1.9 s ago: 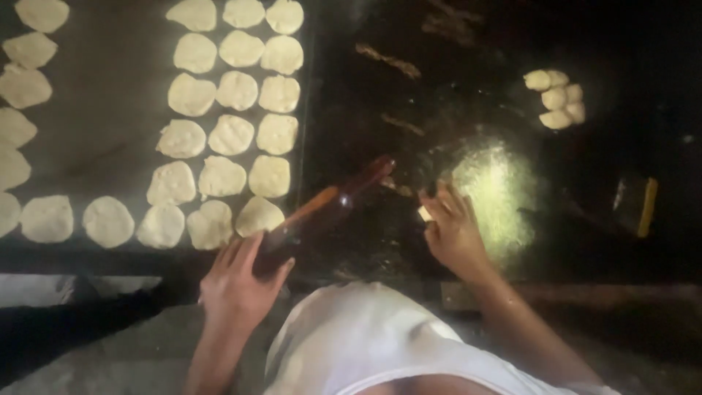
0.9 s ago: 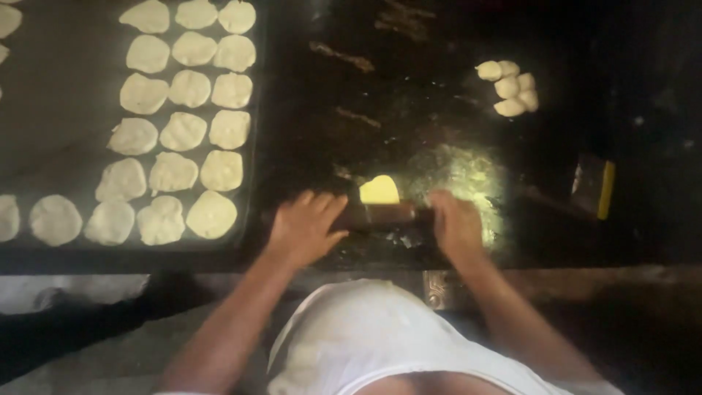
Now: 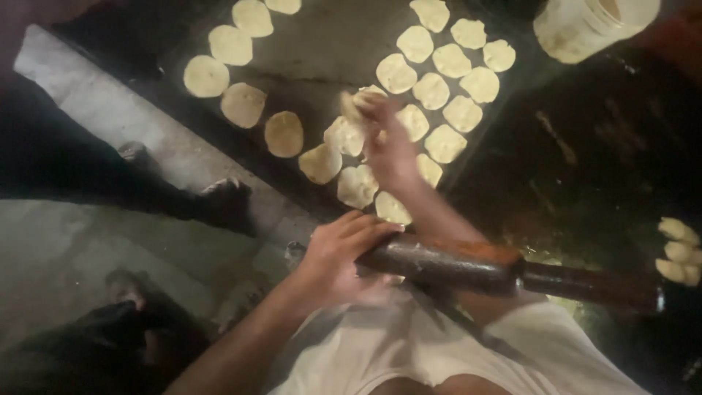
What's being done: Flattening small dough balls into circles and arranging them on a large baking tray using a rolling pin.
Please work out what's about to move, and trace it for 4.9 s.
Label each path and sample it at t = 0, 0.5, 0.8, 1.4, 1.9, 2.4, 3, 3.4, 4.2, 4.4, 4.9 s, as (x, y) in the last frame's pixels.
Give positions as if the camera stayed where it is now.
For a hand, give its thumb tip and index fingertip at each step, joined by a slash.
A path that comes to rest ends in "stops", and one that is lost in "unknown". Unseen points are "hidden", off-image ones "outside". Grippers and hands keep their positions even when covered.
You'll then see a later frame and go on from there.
dark wooden rolling pin: (439, 264) (416, 260) (427, 242) (461, 205) (520, 227) (498, 281) (371, 281) (335, 277) (413, 227) (415, 221) (487, 232)
small dough piece: (355, 106) (289, 111) stops
small dough piece: (672, 271) (672, 271) outside (550, 253) (554, 265) (554, 265) (374, 148) (297, 103) (369, 84) stops
small dough piece: (693, 276) (693, 276) (693, 276) (693, 276) (693, 276) (693, 276) (693, 276) (693, 276) (696, 227) (578, 280) (543, 288)
left hand: (391, 275)/(396, 224) (390, 277)/(392, 231) (403, 264)/(402, 218) (441, 231)/(430, 188) (518, 224)/(509, 196) (469, 277)/(503, 256) (336, 298)/(334, 253) (302, 296)/(294, 257) (389, 247)/(392, 204) (394, 244)/(394, 202) (476, 251)/(483, 213)
right hand: (368, 128)/(364, 105) (545, 199)/(540, 180) outside (509, 276)/(535, 246) (610, 246)/(610, 237) (554, 268)/(559, 254) (378, 158)/(378, 134) (334, 128)/(319, 93) (699, 236)/outside (598, 268)/(606, 259) (522, 312)/(535, 283)

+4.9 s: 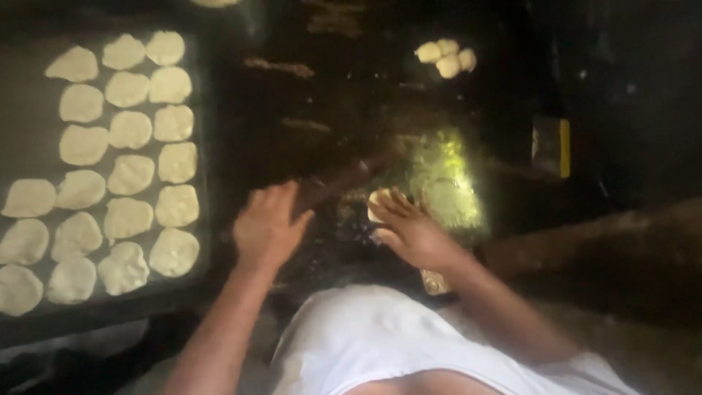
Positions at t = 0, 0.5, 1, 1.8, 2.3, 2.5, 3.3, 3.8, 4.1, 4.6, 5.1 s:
dark wooden rolling pin: (307, 195) (382, 202) (320, 286) (203, 348) (220, 302) (233, 286) (265, 199) (336, 178) (336, 232) (221, 338) (184, 383)
small dough piece: (381, 204) (411, 182) (412, 219) (35, 161) stops
small dough piece: (448, 66) (448, 66) (448, 66) (448, 66) (463, 77) (454, 67) (336, 203) (357, 200) (357, 200) (321, 260) (71, 163)
left hand: (311, 217)/(291, 183) (373, 217)/(372, 176) (294, 310)/(291, 265) (190, 391)/(155, 367) (207, 335)/(182, 297) (221, 313)/(197, 277) (272, 223)/(248, 193) (325, 185)/(312, 152) (317, 251)/(323, 214) (209, 378)/(173, 347) outside
right hand: (384, 233)/(380, 201) (468, 184)/(464, 173) (423, 209)/(422, 208) (161, 175)/(130, 162) (466, 71)/(471, 56) (467, 78)/(463, 58) (341, 239)/(339, 207) (409, 144)/(407, 139) (392, 190)/(388, 179) (338, 246)/(328, 235) (117, 168)/(77, 168)

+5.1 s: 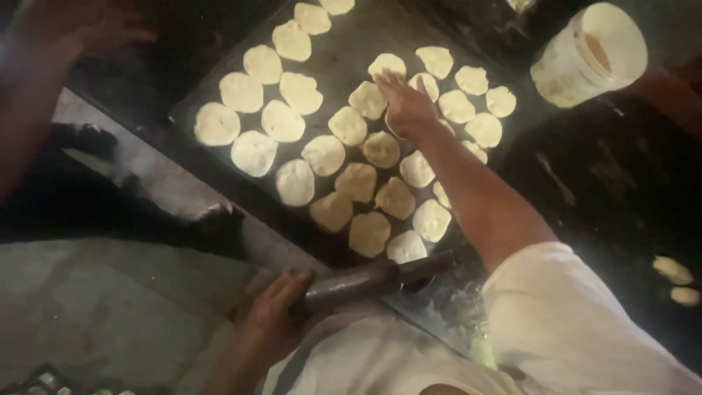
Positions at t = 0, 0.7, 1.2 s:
dark wooden rolling pin: (349, 286) (388, 278) (479, 251)
small dough piece: (387, 68) (410, 52) (410, 52)
small dough piece: (686, 295) outside (595, 325)
left hand: (318, 312)/(310, 274) (364, 291)/(370, 250) (459, 265)/(460, 227)
right hand: (398, 92)/(379, 73) outside (545, 320)/(580, 300)

